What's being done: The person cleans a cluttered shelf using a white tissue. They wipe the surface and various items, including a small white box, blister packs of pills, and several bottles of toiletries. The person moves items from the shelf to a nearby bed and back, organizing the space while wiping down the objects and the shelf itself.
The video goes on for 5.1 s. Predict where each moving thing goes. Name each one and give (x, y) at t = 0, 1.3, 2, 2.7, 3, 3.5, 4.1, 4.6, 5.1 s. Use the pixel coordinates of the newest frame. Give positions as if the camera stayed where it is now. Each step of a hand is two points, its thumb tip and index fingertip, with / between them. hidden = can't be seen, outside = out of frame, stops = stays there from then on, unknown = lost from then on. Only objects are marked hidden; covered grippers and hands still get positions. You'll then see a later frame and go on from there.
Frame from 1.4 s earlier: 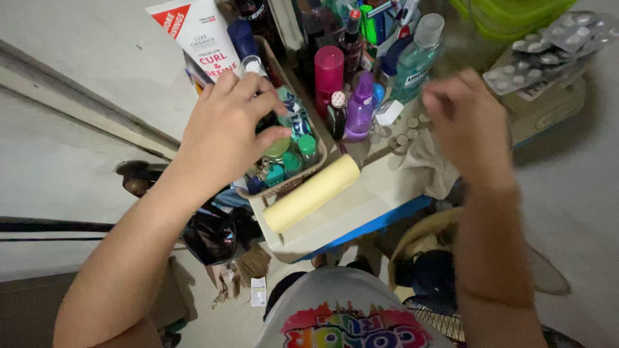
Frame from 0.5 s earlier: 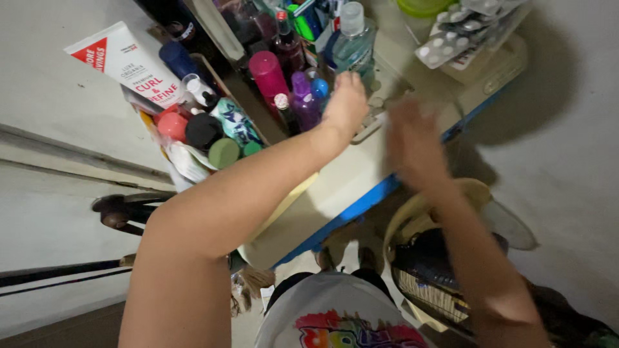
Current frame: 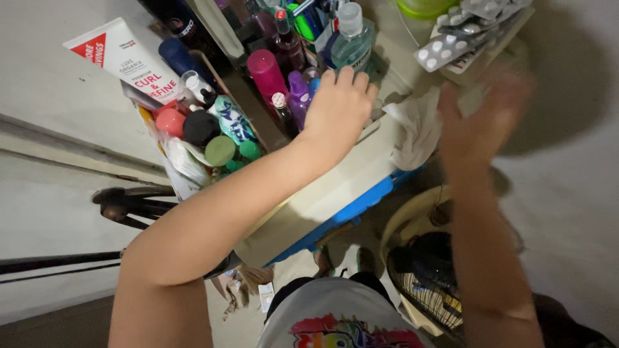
bunch of pill blister packs: (469, 31) outside outside outside outside outside hidden hidden hidden
cream box lid: hidden hidden hidden (463, 16) (463, 16) (496, 19) (456, 143) (405, 126) (474, 47)
cream box base with grey lining: hidden hidden hidden hidden hidden hidden (407, 174) (360, 182) (298, 231)
left hand: (356, 111)/(362, 94) (496, 56)/outside outside outside outside (429, 87)/(460, 52) (405, 181)/(404, 155) (334, 192)/(349, 175) (254, 229)/(294, 208)
right hand: (436, 99)/(473, 71) outside outside outside outside (474, 54)/outside (456, 181)/(485, 111) (427, 143)/(444, 89) (451, 79)/(510, 35)

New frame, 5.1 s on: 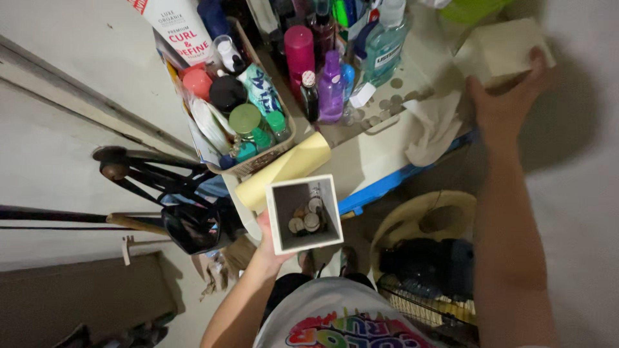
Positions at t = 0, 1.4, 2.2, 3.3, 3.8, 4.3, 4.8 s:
cream box lid: (503, 55) (504, 72) stops
cream box base with grey lining: (304, 214) (309, 194) (276, 105) (236, 124) (238, 126) (243, 128) (292, 146)
white plug charger: (362, 95) (416, 74) (510, 52) (519, 57) stops
small white paper scrap: hidden hidden (295, 173) (266, 189) (268, 191) (271, 193) (296, 208)
left hand: (261, 204)/(302, 192) (261, 185)/(312, 176) (245, 129)/(297, 119) (220, 144)/(275, 122) (226, 145)/(274, 124) (226, 149)/(276, 128) (254, 160)/(297, 162)
right hand: (472, 88)/(535, 52) (399, 86)/(418, 72) (495, 66)/(506, 55) (390, 113)/(394, 109) (354, 131)/(359, 118) (345, 140)/(351, 126) (344, 130)/(351, 125)

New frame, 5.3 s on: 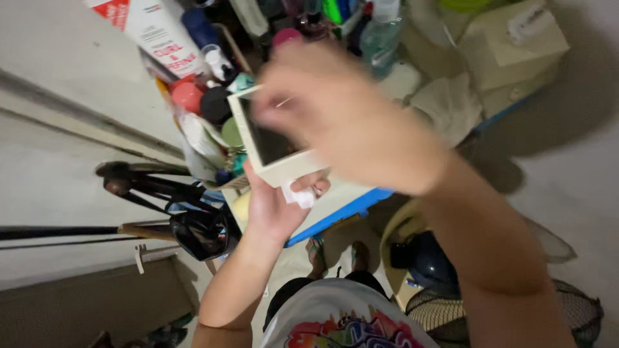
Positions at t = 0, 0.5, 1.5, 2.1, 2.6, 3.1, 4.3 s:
cream box base with grey lining: (271, 133) (271, 112) (263, 89) (272, 91) (277, 95) (307, 101) (305, 105)
small white paper scrap: (300, 195) (295, 183) (291, 163) (295, 169) (296, 172) (316, 177) (315, 180)
silver coin: (335, 150) (335, 150) hidden hidden hidden (321, 56) hidden
left hand: (247, 151)/(298, 145) (248, 135)/(305, 121) (246, 117)/(294, 95) (243, 119)/(304, 100) (248, 122)/(304, 105) (269, 123)/(324, 122) (272, 128)/(312, 130)
right hand: (279, 123)/(278, 113) (365, 115)/(357, 111) (339, 147)/(350, 144) (345, 142)/(341, 143) (327, 151)/(338, 144) (348, 65)/(329, 54) (404, 113)/(415, 99)

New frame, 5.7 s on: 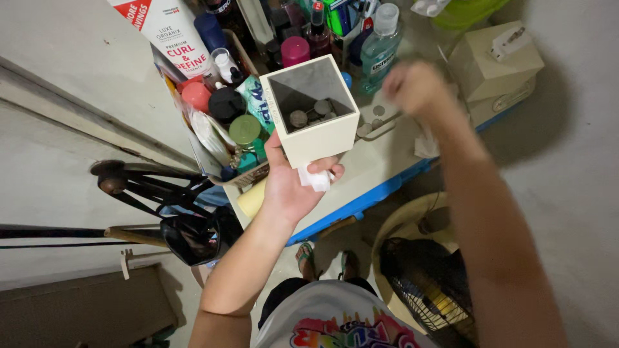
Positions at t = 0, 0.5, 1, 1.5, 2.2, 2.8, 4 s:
cream box base with grey lining: (309, 109) (311, 111) (311, 112) (316, 113) (309, 116) (305, 120) (286, 112)
small white paper scrap: (315, 178) (315, 180) (315, 181) (317, 182) (313, 185) (308, 189) (297, 184)
left hand: (279, 127)/(321, 131) (277, 128)/(320, 133) (278, 129)/(321, 133) (281, 130)/(324, 134) (275, 133)/(317, 136) (269, 135)/(313, 134) (252, 135)/(294, 137)
right hand: (387, 92)/(381, 89) (380, 120)/(384, 109) (375, 129)/(376, 120) (363, 128)/(374, 118) (346, 67)/(360, 55) (325, 128)/(323, 110) (343, 153)/(348, 141)

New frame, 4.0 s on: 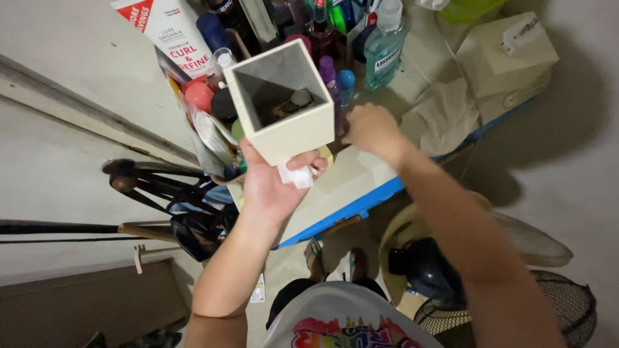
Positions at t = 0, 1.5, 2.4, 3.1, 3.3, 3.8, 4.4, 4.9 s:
cream box lid: (508, 55) (508, 55) (508, 55) (508, 55) (508, 55) outside (441, 82) (402, 97)
cream box base with grey lining: (280, 101) (239, 74) (395, 110) (355, 100) (357, 96) (391, 97) (378, 116) (350, 118)
white plug charger: (520, 34) (520, 34) (520, 34) (412, 100) hidden hidden hidden hidden
small white paper scrap: (296, 175) (272, 143) (376, 177) (352, 171) (354, 166) (379, 166) (396, 166) (374, 166)
left hand: (248, 127)/(290, 127) (225, 102)/(282, 78) (348, 120)/(388, 131) (315, 115)/(362, 124) (318, 111)/(365, 121) (346, 110)/(387, 119) (362, 118)/(402, 123) (339, 126)/(376, 126)
right hand: (346, 142)/(350, 129) (356, 127)/(349, 123) (433, 58)/(439, 54) (407, 121)/(415, 94) (392, 130)/(405, 102) (558, 25)/outside (417, 135)/(462, 80) (386, 159)/(445, 96)

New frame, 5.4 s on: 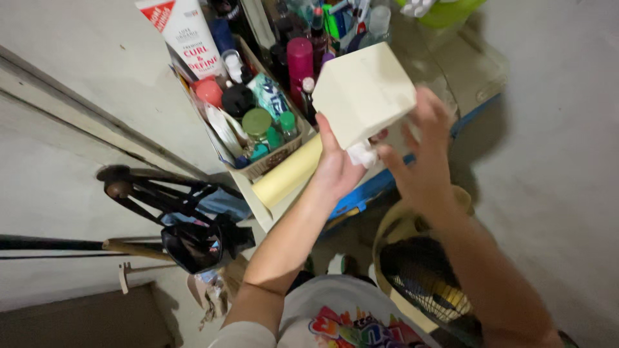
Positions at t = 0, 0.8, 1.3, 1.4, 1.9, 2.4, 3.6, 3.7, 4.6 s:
white tissue: hidden (382, 115) (360, 123) (361, 117) (406, 114) (414, 108) (457, 59) (452, 59) (448, 53)
cream box lid: (366, 92) (366, 117) (374, 108) (373, 117) (384, 134) (384, 119) (359, 146) (374, 141) (399, 106)
small white paper scrap: (363, 155) (363, 174) (366, 179) (367, 179) (369, 184) (359, 180) hidden hidden hidden
left hand: (315, 116)/(373, 103) (326, 136)/(374, 130) (334, 140)/(361, 126) (338, 140)/(363, 128) (347, 142)/(381, 146) (352, 130)/(373, 143) (367, 167)/(355, 152) (386, 163)/(346, 136) (411, 141)/(358, 100)
right hand: (379, 153)/(420, 106) (432, 108)/(436, 96) (357, 167)/(342, 137) (369, 145)/(353, 115) (417, 114)/(408, 91) (410, 116)/(389, 102) (452, 84)/(458, 66) (449, 75)/(453, 59) (447, 67)/(446, 60)

